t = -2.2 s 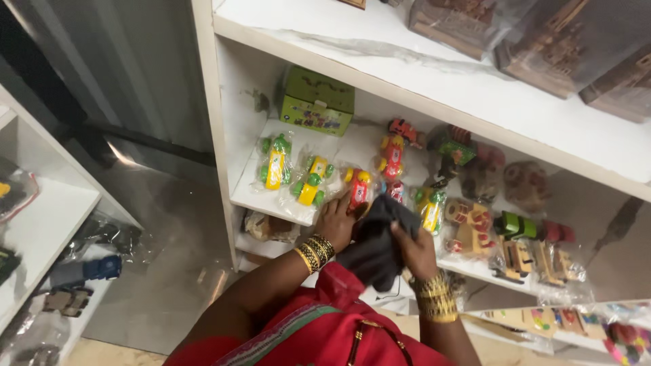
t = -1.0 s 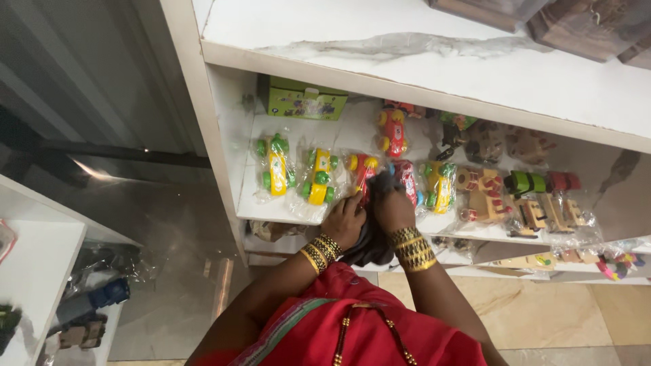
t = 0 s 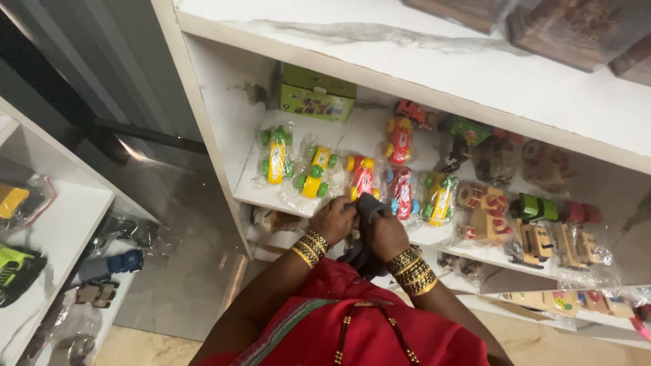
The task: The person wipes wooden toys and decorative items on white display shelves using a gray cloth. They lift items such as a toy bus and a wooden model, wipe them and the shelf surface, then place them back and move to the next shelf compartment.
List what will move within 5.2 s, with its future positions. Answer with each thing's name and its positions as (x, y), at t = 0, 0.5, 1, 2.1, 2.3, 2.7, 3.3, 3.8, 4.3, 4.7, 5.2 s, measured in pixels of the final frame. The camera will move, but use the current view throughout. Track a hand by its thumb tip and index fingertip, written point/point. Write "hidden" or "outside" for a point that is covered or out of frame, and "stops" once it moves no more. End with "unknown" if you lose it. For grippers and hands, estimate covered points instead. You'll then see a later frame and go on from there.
gray cloth: (364, 236) (385, 246) (377, 248) (383, 245) stops
left hand: (351, 215)/(353, 213) (344, 213)/(363, 202) (326, 196)/(307, 172) (341, 197)/(320, 172) (327, 194)/(303, 168) (333, 188)/(309, 165) (340, 165)/(319, 136) (335, 148)/(329, 150) (332, 159)/(324, 155) (337, 152)/(323, 149) (346, 143)/(337, 141)
right hand: (365, 222)/(366, 213) (391, 228)/(399, 225) (386, 231)/(394, 229) (389, 231)/(398, 228) (388, 231)/(397, 229) (387, 231)/(397, 230) (389, 230)/(397, 230) (390, 231)/(399, 233) stops

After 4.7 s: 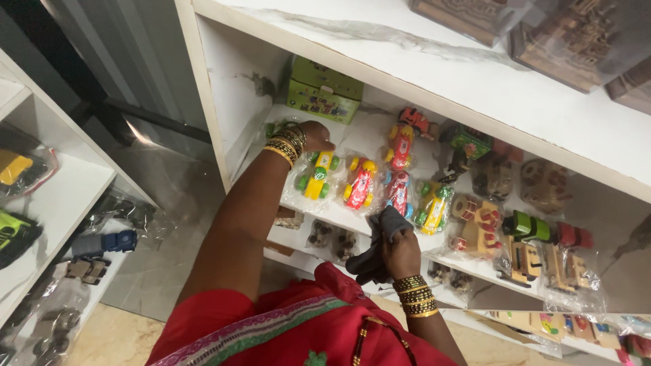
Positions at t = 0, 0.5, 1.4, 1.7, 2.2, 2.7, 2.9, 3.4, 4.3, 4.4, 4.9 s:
gray cloth: (374, 247) (376, 247) (379, 248) (374, 234) (339, 212) (332, 214) (325, 224) (327, 212) (334, 230) (329, 235) (289, 186)
left hand: (338, 150)/(325, 147) (348, 142)/(340, 140) (333, 195)/(307, 163) (333, 199)/(310, 168) (318, 195)/(312, 181) (314, 184)/(313, 179) (321, 200)/(314, 180) (312, 189)/(314, 175) (297, 167)/(267, 131) (296, 168)/(264, 133) (271, 160)/(265, 143)
right hand: (384, 237)/(392, 236) (385, 238)/(392, 238) (387, 237)/(393, 231) (381, 213)/(387, 194) (325, 157)/(324, 148) (330, 168)/(331, 158) (332, 210)/(335, 193) (326, 219)/(324, 200) (332, 230)/(335, 214) (326, 229)/(329, 214) (283, 153)/(294, 148)

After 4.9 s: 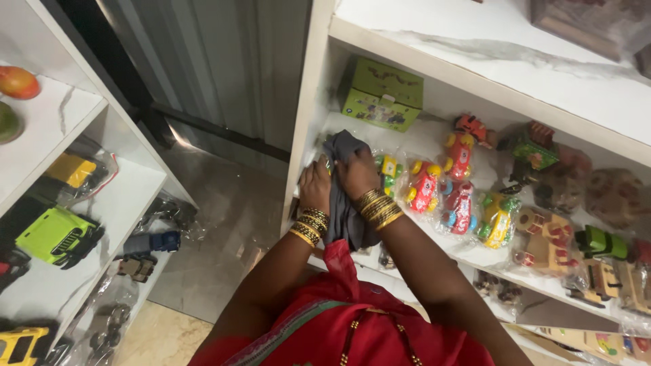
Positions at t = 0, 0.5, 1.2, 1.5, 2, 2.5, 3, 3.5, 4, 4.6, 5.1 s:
gray cloth: (344, 195) (353, 208) (357, 206) (352, 209) (340, 203) (339, 217) (375, 239) (371, 237) (383, 218) (406, 225) (396, 237)
left hand: (325, 169)/(321, 152) (326, 171)/(320, 153) (325, 172)/(321, 157) (326, 169)/(321, 157) (332, 176)/(319, 157) (320, 168)/(311, 149) (349, 185)/(318, 154) (346, 190)/(319, 153) (375, 213)/(380, 178) (386, 214)/(394, 188) (383, 211)/(392, 188)
right hand: (338, 162)/(349, 157) (353, 171)/(358, 164) (353, 150)/(355, 145) (349, 170)/(347, 164) (323, 160)/(327, 157) (335, 187)/(338, 175) (381, 216)/(386, 201) (378, 226)/(383, 212) (382, 214)/(393, 202) (414, 195)/(426, 185) (408, 233)/(408, 220)

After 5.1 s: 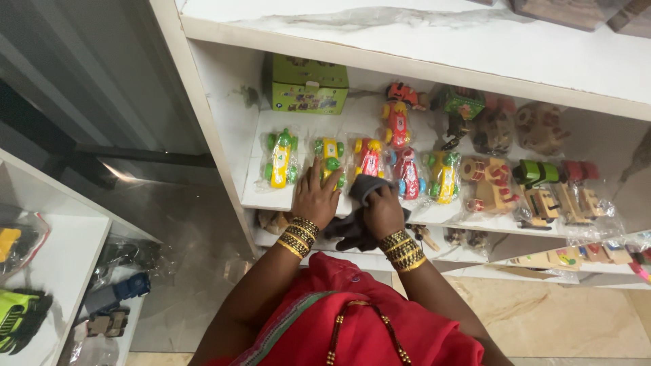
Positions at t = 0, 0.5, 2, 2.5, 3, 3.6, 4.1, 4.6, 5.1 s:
gray cloth: (359, 213) (373, 229) (379, 211) (384, 240) (388, 232) (389, 240) (462, 247) (460, 249) (468, 247)
left hand: (339, 192)/(341, 168) (369, 199)/(360, 175) (360, 202)/(361, 175) (365, 201)/(361, 175) (361, 201)/(365, 179) (358, 204)/(361, 183) (358, 204)/(362, 183) (347, 205)/(354, 183) (336, 204)/(342, 185)
right hand: (369, 206)/(366, 194) (382, 224)/(383, 206) (381, 183)/(382, 171) (392, 218)/(391, 196) (396, 235)/(398, 225) (397, 246)/(397, 234) (441, 252)/(448, 242) (467, 253)/(476, 235) (456, 260)/(464, 252)

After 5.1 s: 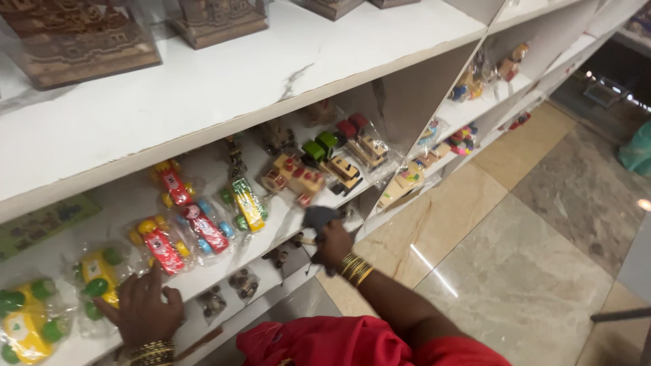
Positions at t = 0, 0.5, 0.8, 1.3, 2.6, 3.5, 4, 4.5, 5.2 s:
gray cloth: (321, 229) (316, 230) (305, 241) (315, 211) (220, 115) (214, 97) (218, 115) (257, 110) (284, 90)
left hand: (164, 289)/(156, 267) (167, 283)/(155, 265) (210, 279)/(186, 261) (126, 131)/(61, 94) outside outside outside outside outside
right hand: (319, 246)/(321, 235) (319, 235)/(321, 229) (311, 242)/(306, 232) (330, 196)/(303, 184) (177, 28)/(158, 23) (191, 28)/(184, 9) (202, 32)/(175, 15) (248, 29)/(236, 14) (311, 1)/outside

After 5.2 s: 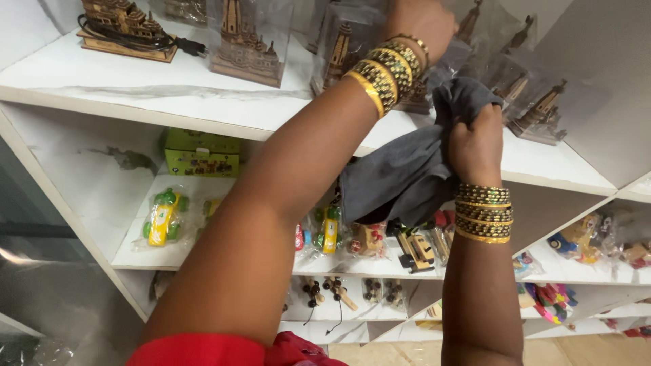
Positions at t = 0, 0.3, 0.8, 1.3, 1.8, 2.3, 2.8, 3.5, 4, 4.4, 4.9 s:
gray cloth: (412, 163) (418, 158) (423, 160) (411, 180) (502, 196) (523, 215) (482, 208) (300, 191) (120, 150) (207, 162) (151, 153)
left hand: (460, 26)/(443, 23) (455, 39)/(421, 40) (454, 35)/(413, 47) (455, 35)/(410, 52) (455, 56)/(423, 50) (442, 50)/(440, 30) (385, 184)/(382, 163) (176, 177)/(160, 154) (81, 180)/(62, 159) (78, 143)/(44, 114) (47, 66)/outside
right hand: (463, 117)/(454, 91) (462, 117)/(476, 92) (451, 104)/(439, 90) (427, 122)/(426, 117) (512, 148)/(516, 145) (556, 157)/(560, 159) (525, 154)/(527, 169) (301, 131)/(325, 128) (28, 86)/(74, 67) (197, 94)/(229, 97) (74, 69)/(108, 69)

